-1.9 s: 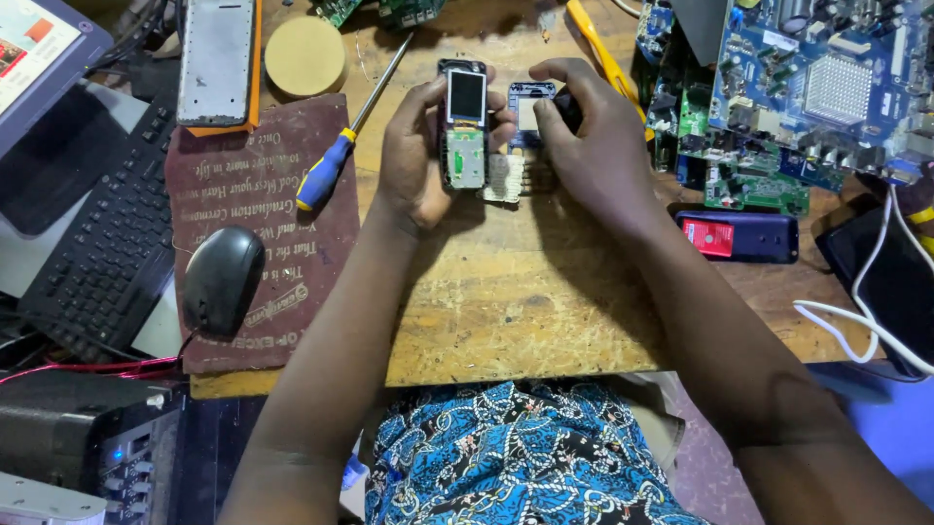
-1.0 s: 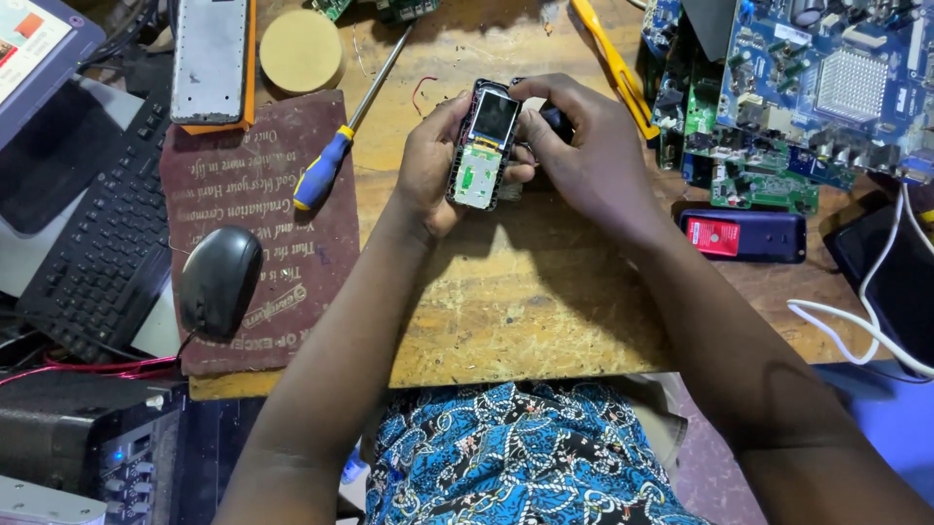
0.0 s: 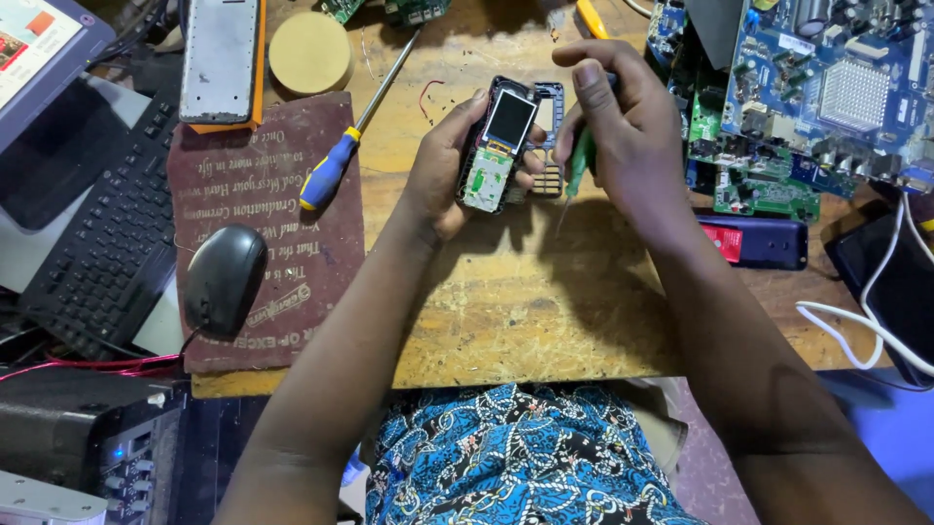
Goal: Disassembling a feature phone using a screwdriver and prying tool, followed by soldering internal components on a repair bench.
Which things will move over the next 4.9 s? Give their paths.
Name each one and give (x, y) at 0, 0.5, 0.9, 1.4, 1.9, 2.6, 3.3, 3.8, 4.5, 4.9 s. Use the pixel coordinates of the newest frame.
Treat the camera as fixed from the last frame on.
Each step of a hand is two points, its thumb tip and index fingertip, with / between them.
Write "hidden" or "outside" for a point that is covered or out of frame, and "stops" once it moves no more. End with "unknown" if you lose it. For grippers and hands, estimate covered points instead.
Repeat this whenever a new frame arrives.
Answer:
opened feature phone with screen and circuit board: (499, 146) (499, 138) (501, 132) (506, 133) (508, 132) (506, 131) (510, 133) stops
green and black precision screwdriver: (582, 149) (572, 87) (576, 82) (575, 83) (574, 89) (577, 95) (582, 91) stops
left hand: (484, 95)/(528, 107) (477, 99)/(530, 92) (488, 156)/(517, 90) (493, 173)/(529, 95) (495, 173)/(528, 92) (495, 161)/(523, 89) (497, 171)/(535, 92) (503, 170)/(539, 90) stops
right hand: (579, 68)/(555, 60) (561, 95)/(595, 13) (571, 82)/(587, 41) (574, 83)/(587, 45) (571, 91)/(586, 49) (574, 96)/(586, 51) (578, 91)/(591, 48) (584, 89)/(593, 44) (591, 84)/(602, 43) (581, 87)/(595, 49)

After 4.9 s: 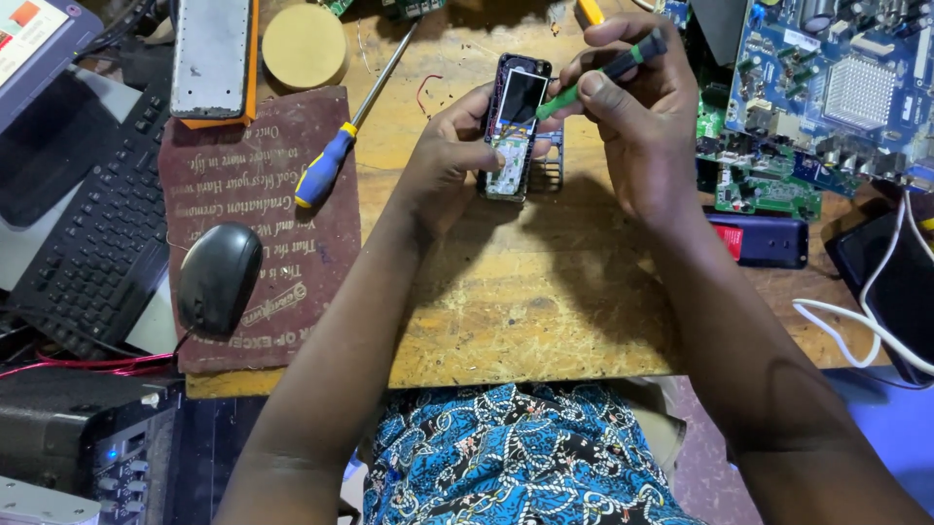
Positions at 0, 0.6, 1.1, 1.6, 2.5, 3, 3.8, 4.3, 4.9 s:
opened feature phone with screen and circuit board: (514, 128) (508, 128) (506, 127) (505, 125) (505, 125) (503, 123) (492, 114) (499, 121) (503, 125)
green and black precision screwdriver: (590, 85) (566, 100) (571, 96) (572, 93) (573, 98) (596, 82) (604, 72) (583, 75) (571, 83)
left hand: (508, 170)/(539, 87) (500, 167)/(530, 96) (499, 162)/(523, 100) (500, 159)/(524, 98) (500, 157)/(522, 96) (496, 159)/(520, 93) (482, 122)/(509, 81) (494, 128)/(521, 88) (494, 148)/(522, 95)
right hand: (582, 82)/(597, 42) (535, 111)/(556, 92) (526, 110)/(523, 109) (529, 108)/(524, 104) (526, 109)/(523, 108) (546, 92)/(542, 92) (568, 76)/(560, 91) (556, 90)/(542, 64) (543, 103)/(534, 74)

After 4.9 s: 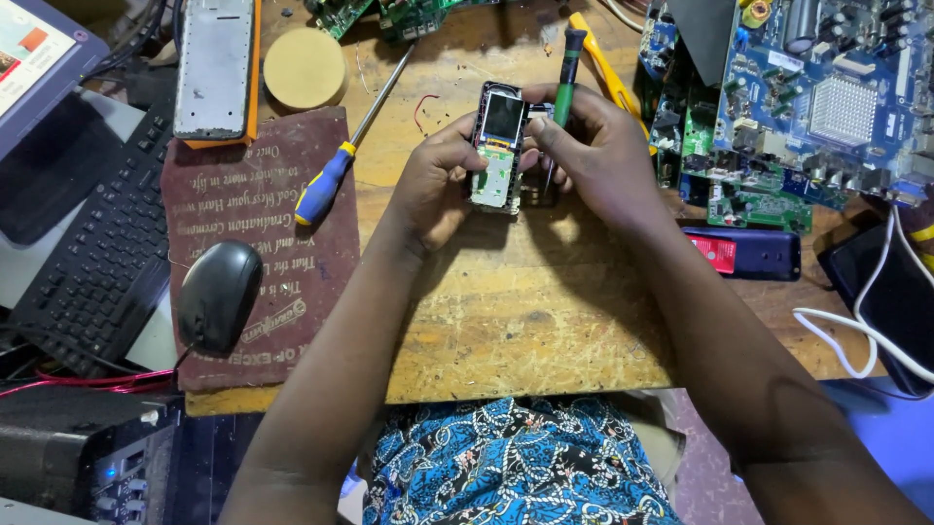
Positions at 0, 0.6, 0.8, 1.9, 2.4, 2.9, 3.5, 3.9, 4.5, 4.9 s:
opened feature phone with screen and circuit board: (498, 146) (495, 145) (489, 140) (478, 130) (474, 124) (459, 105) (487, 123) (508, 155) (479, 148) (487, 157)
green and black precision screwdriver: (563, 105) (575, 98) (570, 102) (573, 96) (564, 114) (581, 106) (571, 103) (596, 82) (609, 92) (614, 91)
left hand: (489, 169)/(516, 116) (486, 175)/(513, 112) (481, 169)/(503, 104) (463, 114)/(498, 93) (456, 106)/(493, 93) (453, 118)/(461, 60) (450, 106)/(451, 88) (514, 175)/(517, 148) (493, 138)/(482, 133) (500, 146)/(490, 132)
right hand: (536, 125)/(527, 97) (544, 113)/(531, 98) (536, 121)/(524, 116) (548, 102)/(530, 98) (552, 93)/(517, 121) (567, 95)/(543, 130) (549, 125)/(538, 118) (568, 92)/(537, 106) (549, 107)/(560, 96) (558, 101)/(565, 92)

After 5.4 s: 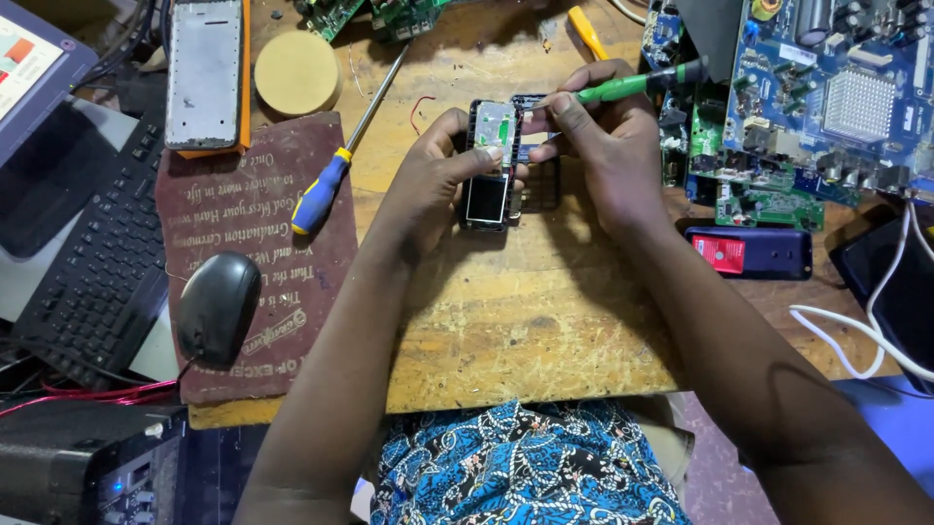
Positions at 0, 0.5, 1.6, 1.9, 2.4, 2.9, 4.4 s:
opened feature phone with screen and circuit board: (489, 165) (487, 164) (489, 164) (494, 166) (491, 164) (497, 168) (461, 182)
green and black precision screwdriver: (617, 89) (614, 90) (623, 88) (610, 108) (615, 120) (604, 128) (572, 70)
left hand: (504, 157)/(502, 128) (503, 153)/(501, 125) (499, 152)/(500, 130) (502, 153)/(503, 126) (501, 146)/(507, 119) (504, 156)/(502, 125) (468, 165)/(464, 124)
right hand: (560, 98)/(565, 90) (551, 104)/(558, 99) (569, 90)/(555, 82) (550, 112)/(547, 100) (555, 111)/(534, 109) (538, 121)/(543, 117) (576, 93)/(570, 50)

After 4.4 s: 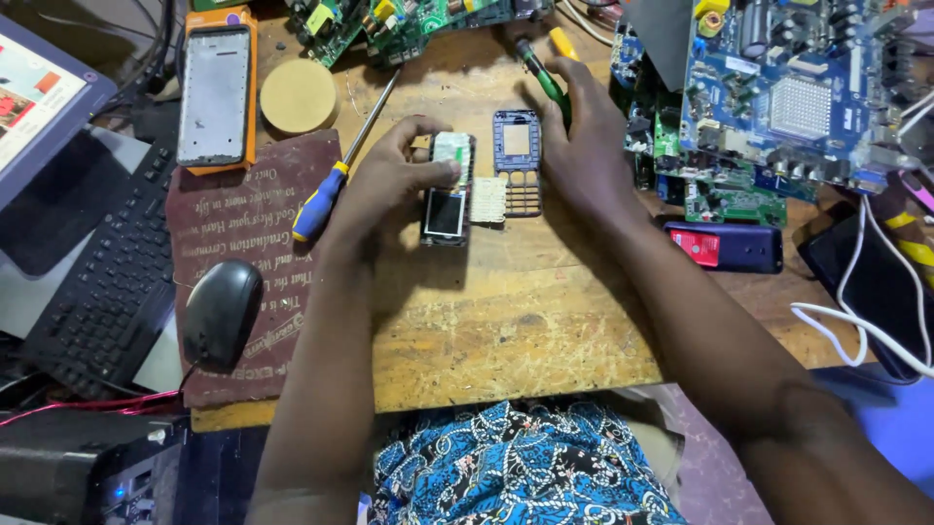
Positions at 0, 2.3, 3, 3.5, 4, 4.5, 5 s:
opened feature phone with screen and circuit board: (450, 187) (494, 286) (492, 294) (489, 285) (493, 288) (495, 291) (501, 281)
green and black precision screwdriver: (549, 85) (537, 105) stops
blue soldering iron: hidden hidden (647, 278) (635, 267) (633, 264) (642, 262) (642, 263)
left hand: (455, 170)/(451, 135) (494, 273)/(486, 240) (498, 256)/(511, 245) (500, 234)/(504, 228) (504, 245)/(512, 233) (501, 238)/(508, 231) (497, 228)/(499, 223)
right hand: (552, 104)/(544, 66) outside (655, 291)/(652, 268) (644, 280)/(646, 261) (636, 277)/(636, 257) (637, 269)/(630, 248) (642, 268)/(631, 246)

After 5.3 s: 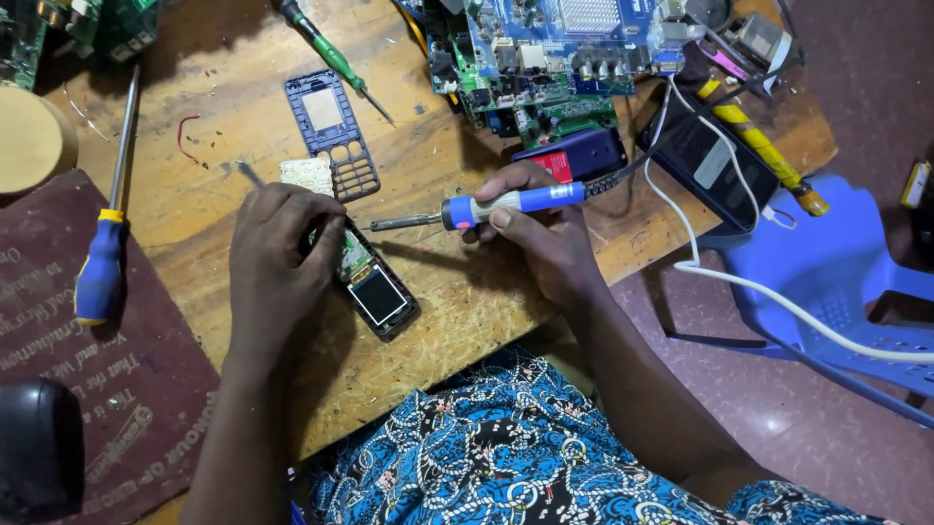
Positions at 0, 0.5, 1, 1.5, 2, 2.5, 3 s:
blue soldering iron: (489, 209) (487, 210) (485, 210) (489, 208) (675, 187) outside outside
left hand: (339, 215)/(340, 209) (335, 216)/(334, 211) (335, 214)/(334, 209) (339, 212)/(337, 208) (330, 212)/(329, 197) (317, 217)/(328, 196) (323, 217)/(327, 195)
right hand: (495, 213)/(479, 191) (492, 214)/(477, 193) (487, 216)/(475, 193) (487, 218)/(474, 193) (675, 204)/(664, 169) outside (776, 51)/(774, 42)

